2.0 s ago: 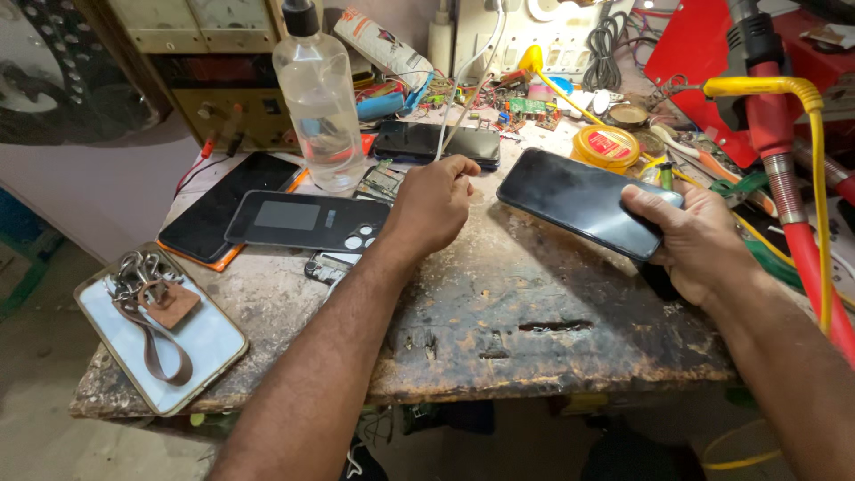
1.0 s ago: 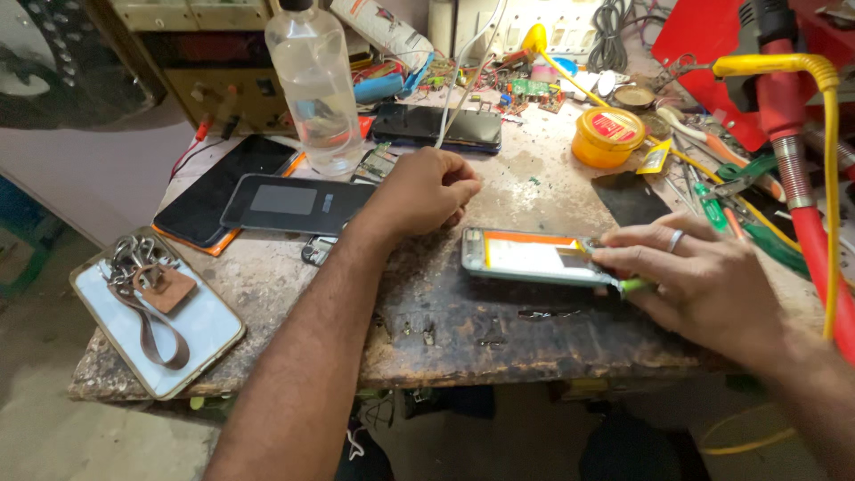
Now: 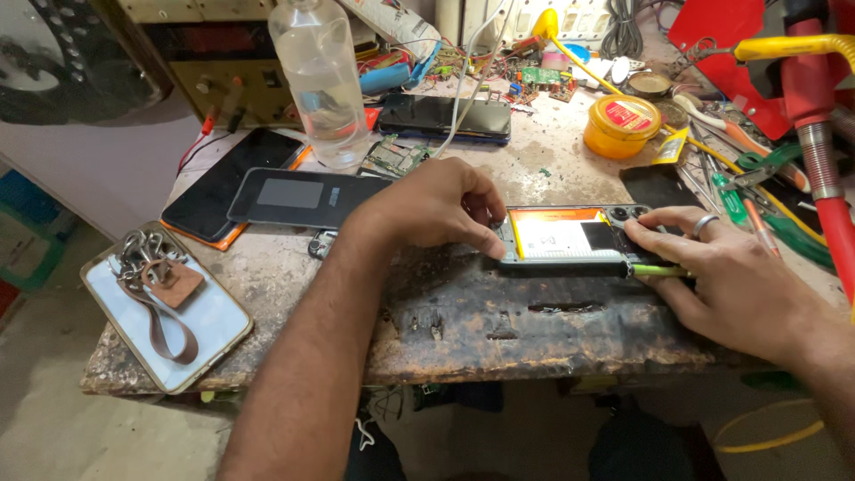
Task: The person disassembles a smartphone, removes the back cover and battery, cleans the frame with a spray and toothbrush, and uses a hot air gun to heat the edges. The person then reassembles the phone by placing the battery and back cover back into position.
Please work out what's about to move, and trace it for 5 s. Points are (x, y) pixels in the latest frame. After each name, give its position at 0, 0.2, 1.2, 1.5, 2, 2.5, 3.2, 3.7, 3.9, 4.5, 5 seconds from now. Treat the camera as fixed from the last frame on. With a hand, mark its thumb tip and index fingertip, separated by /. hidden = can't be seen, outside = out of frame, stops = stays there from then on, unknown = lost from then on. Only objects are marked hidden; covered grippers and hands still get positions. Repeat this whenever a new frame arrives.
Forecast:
blue smartphone with open back: (572, 240) (573, 239) (565, 239) (567, 240) (594, 238) (562, 190) (565, 204) (573, 237) stops
lime green precision screwdriver: (657, 270) (662, 270) (676, 264) (681, 260) (690, 199) (702, 162) stops
orange flux tub with red label: (621, 127) (621, 127) (621, 127) (621, 127) (621, 127) (621, 127) (621, 127) (621, 126) (639, 104) (581, 104) (584, 107)
white charging cables: (461, 102) (461, 101) (440, 146) stops
left hand: (505, 256)/(500, 222) (511, 226)/(493, 223) (531, 152)/(519, 151) (537, 170)/(530, 169) (579, 290)/(557, 210) (533, 235)/(534, 160) (526, 219)/(531, 216) (556, 293)/(556, 211) (557, 305)/(554, 221) stops
right hand: (643, 283)/(626, 226) (643, 282)/(626, 228) (638, 281)/(622, 225) (650, 280)/(638, 219) (684, 215)/(686, 199) (742, 199)/(743, 190) (680, 190)/(700, 180) (600, 147)/(644, 96) (618, 119)/(657, 86) (579, 113)/(601, 89) (734, 145)/(714, 127)

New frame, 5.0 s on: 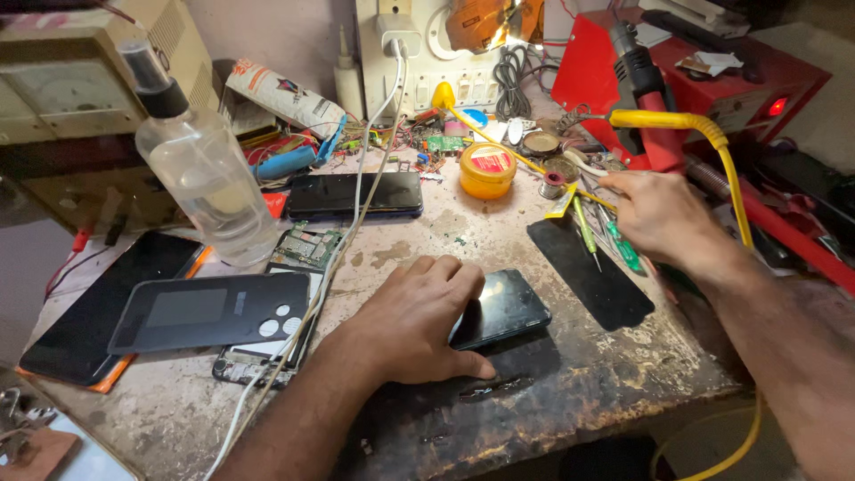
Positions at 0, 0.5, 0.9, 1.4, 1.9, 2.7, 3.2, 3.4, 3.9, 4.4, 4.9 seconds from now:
blue smartphone with open back: (489, 311) (490, 310) (490, 310) (490, 311) (490, 311) (490, 311) (491, 311) (489, 312) (491, 303) (475, 255) (451, 241)
lime green precision screwdriver: (586, 234) (586, 234) (599, 244) (589, 273) stops
translucent dark green screwdriver: (624, 249) (624, 249) (611, 230) (594, 237) stops
left hand: (486, 381)/(474, 290) (487, 381)/(475, 285) (488, 380)/(476, 285) (486, 381)/(479, 280) (485, 383)/(476, 284) (484, 382)/(473, 285) (487, 384)/(473, 289) (485, 384)/(471, 288) (490, 371)/(479, 264) (467, 283)/(439, 279) (453, 249)/(415, 245)
right hand: (620, 193)/(601, 177) (620, 198)/(608, 181) (606, 232)/(599, 207) (630, 201)/(611, 188) (621, 188)/(601, 170) (558, 153)/(551, 143) (545, 151)/(551, 157) (532, 160)/(528, 159) (518, 182)/(536, 167) (537, 147)/(549, 142) (524, 182)/(520, 165)

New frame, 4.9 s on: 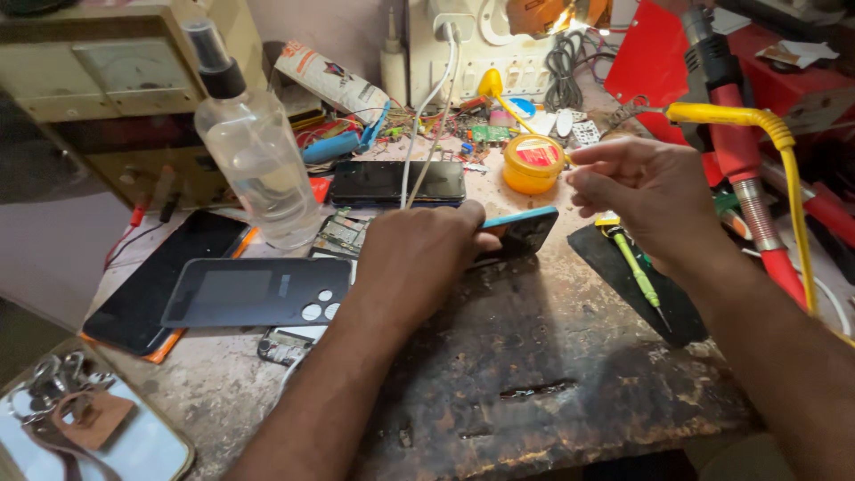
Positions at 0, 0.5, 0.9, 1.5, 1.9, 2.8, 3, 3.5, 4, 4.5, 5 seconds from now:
blue smartphone with open back: (497, 235) (502, 270) (534, 263) (507, 245) (509, 250) (509, 247) (511, 248) (507, 247) (502, 252) (509, 250) (509, 248)
left hand: (499, 244)/(459, 238) (486, 229)/(484, 249) (542, 261)/(533, 270) (479, 259)/(493, 234) (483, 255)/(499, 231) (481, 250)/(494, 225) stops
right hand: (578, 178)/(574, 159) (585, 183)/(583, 171) (594, 160)/(591, 156) (568, 174)/(568, 165) (572, 187)/(577, 175) (576, 176)/(579, 174) (585, 196)/(577, 180) (569, 217)/(553, 192) (566, 230)/(538, 208) (572, 224)/(559, 208) (582, 206)/(567, 199)

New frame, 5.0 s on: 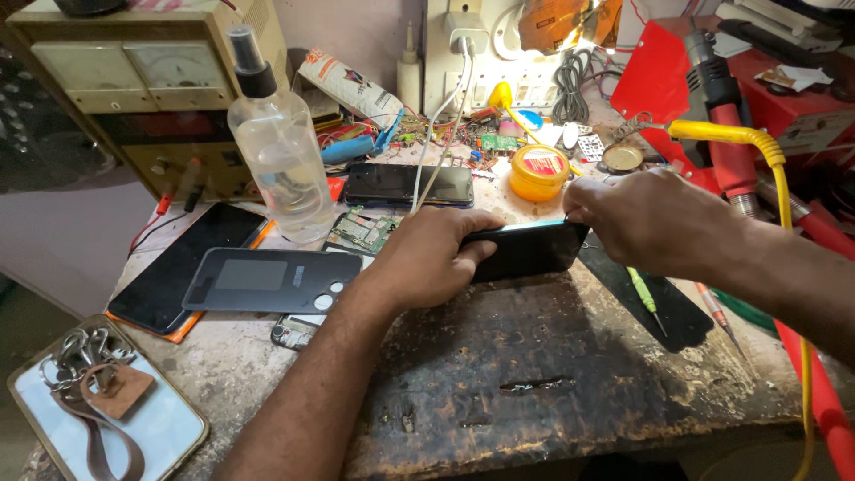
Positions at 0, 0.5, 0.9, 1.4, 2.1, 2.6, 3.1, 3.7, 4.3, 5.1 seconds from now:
blue smartphone with open back: (513, 250) (515, 251) (519, 256) (482, 141) (473, 155) (449, 136) (447, 138) (458, 152) (506, 196) (473, 177)
small SIM card tray: (566, 218) (569, 211) (548, 203) (537, 223) stops
left hand: (489, 249)/(501, 226) (489, 250)/(500, 225) (487, 258)/(502, 232) (444, 163)/(448, 131) (441, 171)/(443, 146) (420, 158)/(420, 134) (417, 157)/(417, 134) (429, 163)/(431, 144) (476, 203)/(480, 183) (470, 171)/(425, 146)
right hand: (585, 213)/(571, 207) (575, 209)/(577, 192) (559, 192)/(559, 194) (564, 300)/(560, 284) (557, 271)/(553, 264) (529, 262)/(540, 250) (502, 238)/(517, 232) (524, 313)/(523, 320) (481, 456)/(478, 397) (515, 230)/(527, 220)

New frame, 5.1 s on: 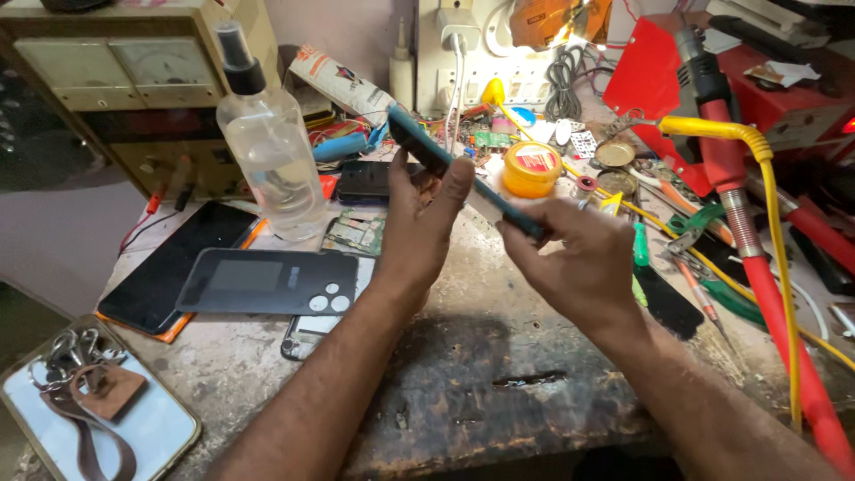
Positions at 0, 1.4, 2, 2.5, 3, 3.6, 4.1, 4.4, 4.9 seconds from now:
blue smartphone with open back: (465, 174) (457, 205) (455, 203) (480, 228) (488, 237) (486, 234) (491, 229) (495, 227) (490, 235)
left hand: (462, 168)/(418, 143) (487, 193)/(425, 152) (433, 175)/(410, 161) (458, 190)/(449, 172) (468, 202)/(459, 185) (467, 189)/(451, 150) (476, 202)/(473, 145) (477, 197)/(472, 141) (483, 208)/(491, 148)
right hand: (507, 226)/(519, 216) (504, 275)/(495, 251) (489, 259)/(485, 231) (505, 238)/(512, 158) (510, 168)/(495, 124) (529, 143)/(513, 126) (552, 184)/(514, 159) (548, 190)/(525, 139) (561, 211)/(526, 153)

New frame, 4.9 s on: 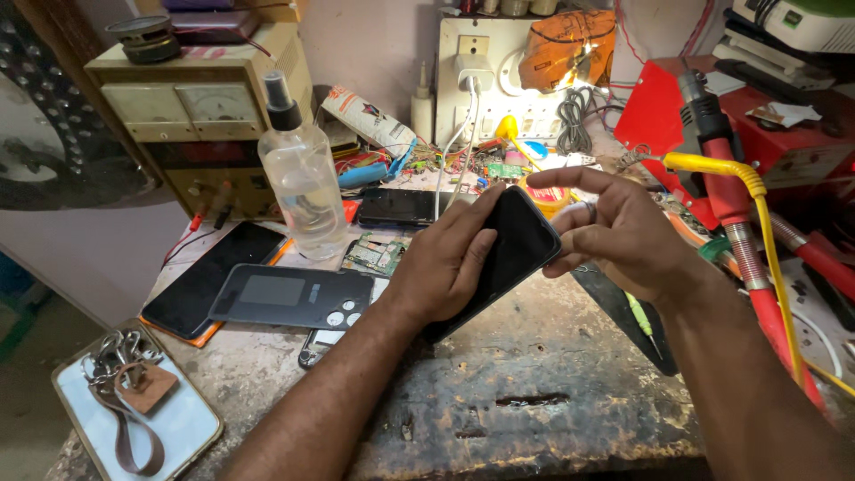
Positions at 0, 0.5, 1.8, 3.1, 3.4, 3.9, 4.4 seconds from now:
blue smartphone with open back: (497, 259) (503, 261) (505, 272) (520, 287) (519, 284) (564, 281) (498, 282)
left hand: (490, 233)/(498, 179) (491, 229)/(502, 178) (500, 245)/(515, 195) (514, 267)/(510, 226) (526, 268)/(516, 216) (507, 233)/(462, 218) (499, 224)/(471, 216)
right hand: (564, 239)/(532, 184) (566, 229)/(574, 197) (576, 261)/(542, 201) (572, 237)/(539, 232) (583, 244)/(557, 232) (660, 270)/(643, 246) (539, 324)/(533, 295)

